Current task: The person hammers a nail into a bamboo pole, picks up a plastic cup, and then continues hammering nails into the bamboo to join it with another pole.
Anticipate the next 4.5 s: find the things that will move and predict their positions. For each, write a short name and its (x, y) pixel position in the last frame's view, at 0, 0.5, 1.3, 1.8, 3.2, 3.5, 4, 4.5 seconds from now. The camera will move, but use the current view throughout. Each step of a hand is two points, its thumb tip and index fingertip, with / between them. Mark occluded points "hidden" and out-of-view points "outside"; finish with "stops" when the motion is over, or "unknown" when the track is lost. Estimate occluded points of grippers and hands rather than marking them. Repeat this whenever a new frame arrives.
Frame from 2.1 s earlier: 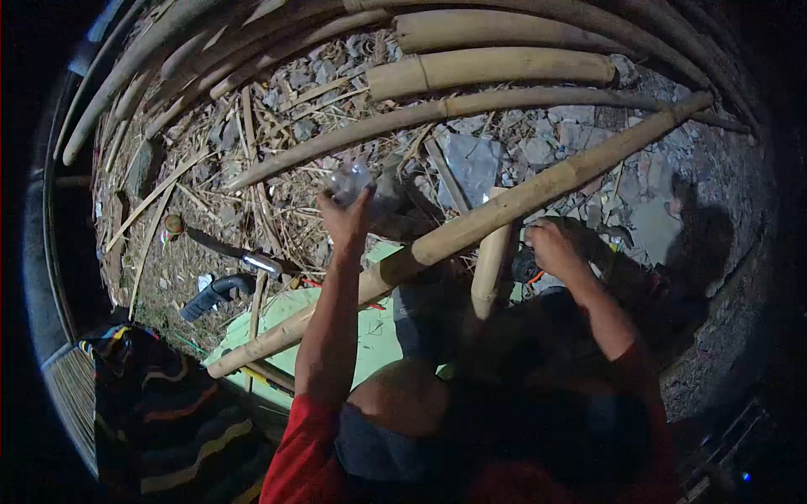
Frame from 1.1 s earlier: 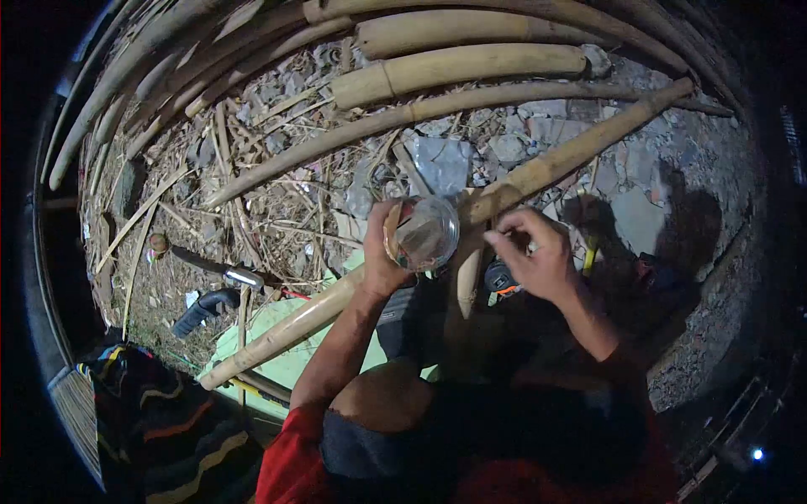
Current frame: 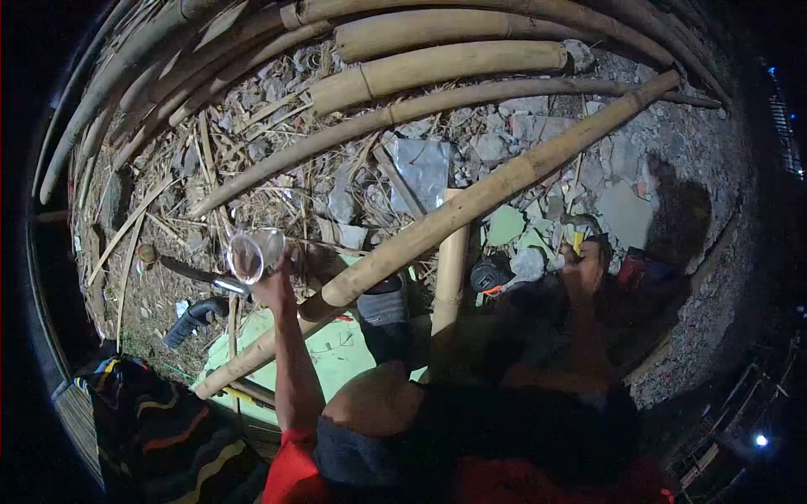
clear plastic cup: (256, 253) (253, 265) (298, 177) stops
long split bamboo pole: (435, 227) (435, 227) (390, 253) (367, 276) (447, 224) (438, 241) (426, 248) (406, 248)
yellow-handled claw hammer: (576, 244) (576, 241) (578, 242) (573, 249) (573, 249) (579, 248) (580, 253) (551, 255)
left hand: (287, 253)/(242, 248) (267, 266)/(226, 257) (389, 265)/(367, 231) (393, 273)/(395, 252) (402, 258)/(406, 220) (331, 298)/(329, 276) (434, 293)/(429, 230) (402, 271)/(405, 230)
right hand: (567, 249)/(582, 247) (566, 242)/(583, 236) (572, 242)/(589, 238) (577, 195)/(602, 167) (573, 237)/(593, 221) (574, 249)/(601, 238) (570, 263)/(583, 251) (547, 267)/(553, 243)

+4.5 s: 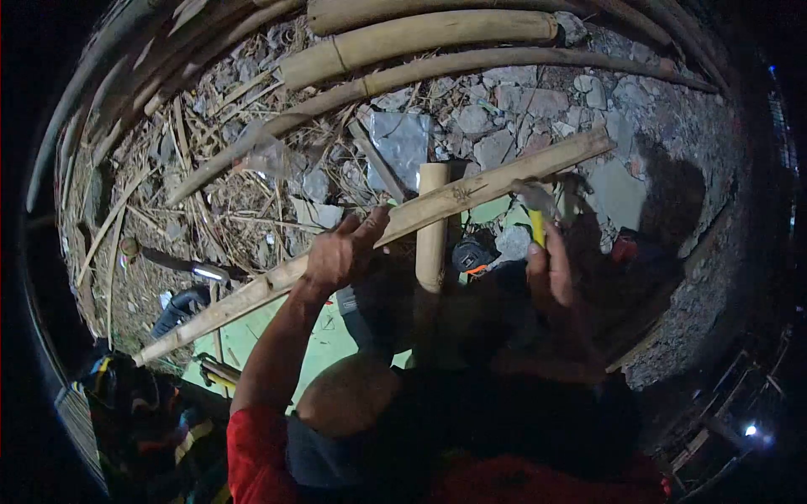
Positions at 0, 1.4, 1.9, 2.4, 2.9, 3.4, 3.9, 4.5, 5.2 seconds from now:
long split bamboo pole: (382, 227) (381, 234) (374, 237) (375, 232) (374, 236) (374, 237) (370, 242) (375, 237) (377, 234)
yellow-handled claw hammer: (538, 234) (509, 218) (554, 207) (556, 235) (574, 190) (611, 233) (505, 235) (580, 245) (594, 219)
right hand: (534, 247)/(540, 222) (515, 228)/(525, 192) (543, 217)/(549, 201) (524, 230)/(530, 219) (541, 209)/(552, 202) (533, 229)/(542, 210) (504, 239)/(507, 226) (572, 240)/(550, 254) (564, 221)/(550, 230)

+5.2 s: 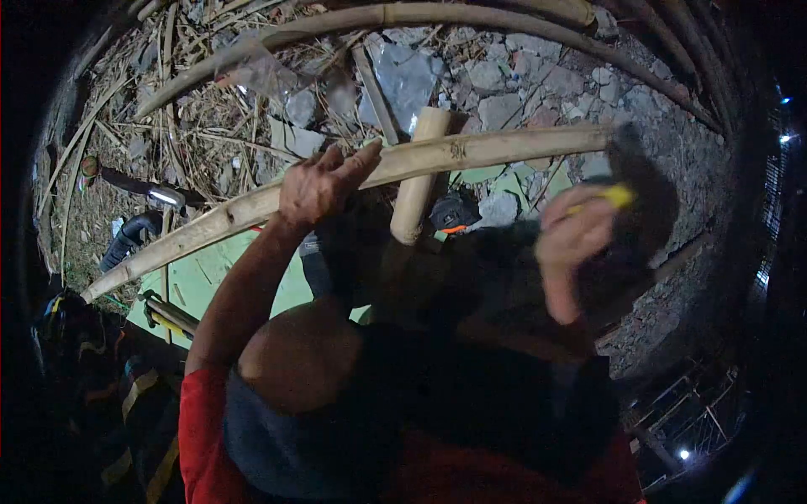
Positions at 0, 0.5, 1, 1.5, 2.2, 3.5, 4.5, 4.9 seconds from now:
long split bamboo pole: (358, 171) (359, 154) (367, 155) (368, 174) (353, 179) (340, 184) (349, 177) (364, 166)
yellow-handled claw hammer: (604, 200) (564, 194) (499, 190) (531, 204) (550, 176) (555, 176) (543, 128) (568, 145)
left hand: (355, 178)/(374, 143) (367, 180)/(354, 166) (378, 170)/(349, 160) (386, 182)/(368, 163) (396, 180)/(371, 161) (398, 174)/(376, 161) (403, 168)/(376, 155) (424, 156)/(383, 153)
right hand: (571, 195)/(552, 201) (553, 203)/(555, 192) (487, 211)/(488, 201) (525, 220)/(536, 230) (573, 201)/(578, 187) (591, 209)/(597, 209) (618, 223)/(592, 190) (590, 150)/(601, 138)

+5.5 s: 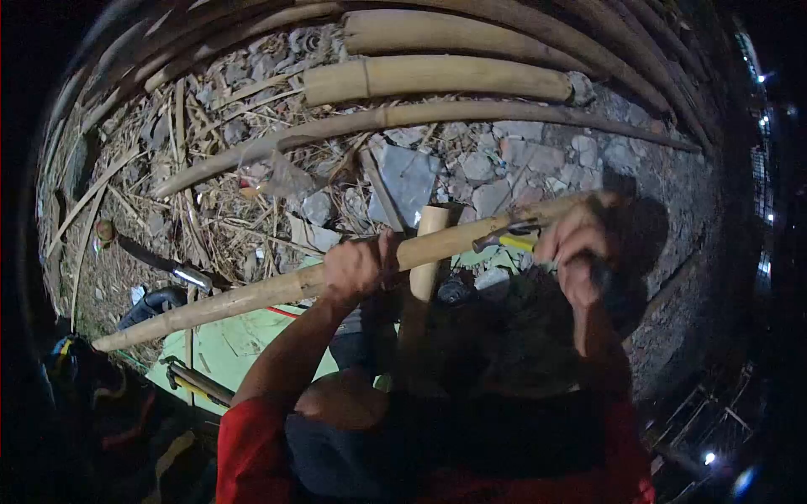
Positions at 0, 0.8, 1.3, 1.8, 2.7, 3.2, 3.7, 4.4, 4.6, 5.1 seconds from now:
long split bamboo pole: (368, 262) (353, 262) (364, 268) (363, 264) (362, 266) (382, 269) (415, 262) stops
yellow-handled claw hammer: (527, 246) (500, 224) (534, 234) (498, 263) (518, 262) (546, 271) (549, 275) (569, 231) (571, 232) (569, 221)
thick cut bamboo section: (440, 76) (440, 76) (440, 76) (440, 76) (440, 76) (440, 76) (451, 73) (439, 197) (464, 224) (489, 224)
left hand: (385, 247)/(372, 249) (364, 239)/(356, 254) (376, 251)/(365, 261) (362, 249)/(354, 259) (366, 240)/(350, 242) (353, 264)/(352, 245) (394, 108)/(389, 49) (429, 315)/(395, 280) (490, 323)/(439, 275) (519, 264)/(473, 214)
right hand: (567, 275)/(559, 257) (528, 244)/(553, 257) (563, 247)/(581, 263) (544, 254)/(567, 266) (515, 289)/(548, 291) (535, 289)/(562, 288) (528, 315)/(557, 307) (653, 229)/(638, 245) (655, 230)/(640, 246) (638, 223)/(627, 235)

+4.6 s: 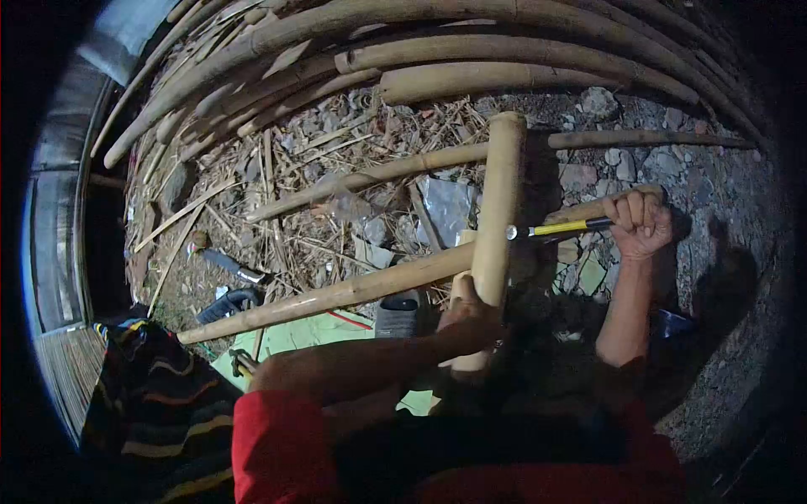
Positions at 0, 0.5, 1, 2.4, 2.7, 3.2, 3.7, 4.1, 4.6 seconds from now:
long split bamboo pole: (422, 271) (422, 271) (422, 271) (422, 271) (450, 261) (410, 251) (420, 239) (410, 241) (361, 261)
yellow-handled claw hammer: (570, 227) (581, 227) (566, 225) (608, 256) (619, 235) (639, 226) (634, 238) (535, 238) (641, 207)
thick cut bamboo section: (493, 239) (508, 237) (496, 230) (428, 160) (431, 192) stops
left hand: (512, 330)/(470, 285) (540, 272)/(489, 225) (525, 273)/(473, 223) (436, 207)/(433, 159) (445, 289)/(434, 252) (431, 258)/(426, 247) (433, 240)/(424, 257) (436, 231)/(423, 254) (431, 245)/(423, 242)
right hand: (658, 208)/(652, 233) (662, 217)/(654, 234) (643, 201)/(645, 224) (684, 247)/(672, 252) (696, 180)/(678, 189) (702, 169)/(691, 165) (701, 209)/(685, 204) (540, 226)/(529, 236) (710, 128)/(700, 170)

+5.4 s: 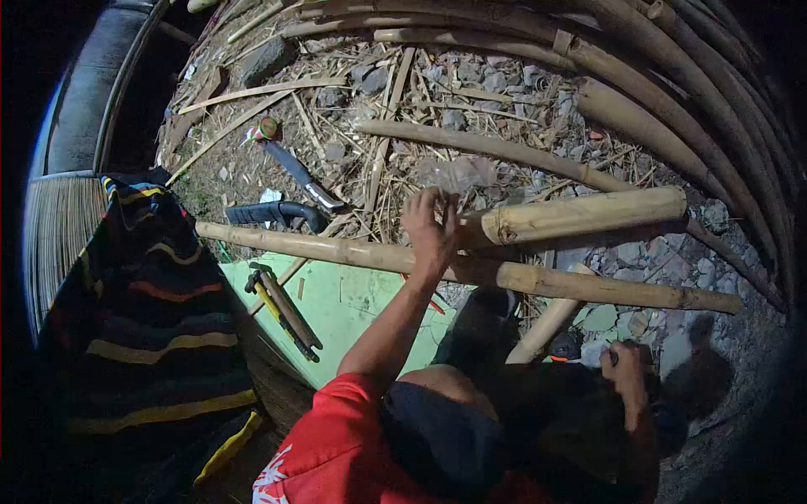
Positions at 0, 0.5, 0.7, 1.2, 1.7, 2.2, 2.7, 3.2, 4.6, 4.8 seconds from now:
clear plastic cup: (454, 174) (390, 185) (404, 193) (396, 170) (401, 156) (416, 157) stops
long split bamboo pole: (473, 270) (473, 270) (473, 270) (473, 270) (473, 270) (473, 270) (549, 283) (556, 284) (580, 290) (579, 284)
yellow-handled claw hammer: (633, 358) (642, 369) (642, 369) (642, 369) (642, 369) (642, 369) (642, 369) hidden (645, 371) (662, 365)
thick cut bamboo section: (574, 215) (574, 215) (574, 215) (574, 215) (574, 215) (574, 215) (574, 215) (579, 214) (497, 318) (481, 303)
left hand: (453, 202)/(442, 197) (406, 205)/(402, 191) (419, 217)/(418, 203) (407, 188)/(397, 178) (406, 181)/(394, 155) (408, 185)/(395, 161) (457, 246)/(458, 221) (567, 248)/(574, 194) (529, 345)/(552, 300) (534, 323)/(550, 280)
right hand: (606, 349)/(611, 353) (574, 366)/(591, 355) (576, 363)/(592, 354) (577, 364)/(598, 347) (585, 361)/(607, 340) (613, 319)/(636, 294) (597, 310)/(615, 278) (620, 298)/(644, 271) (642, 371)/(639, 366) (654, 368)/(667, 356)

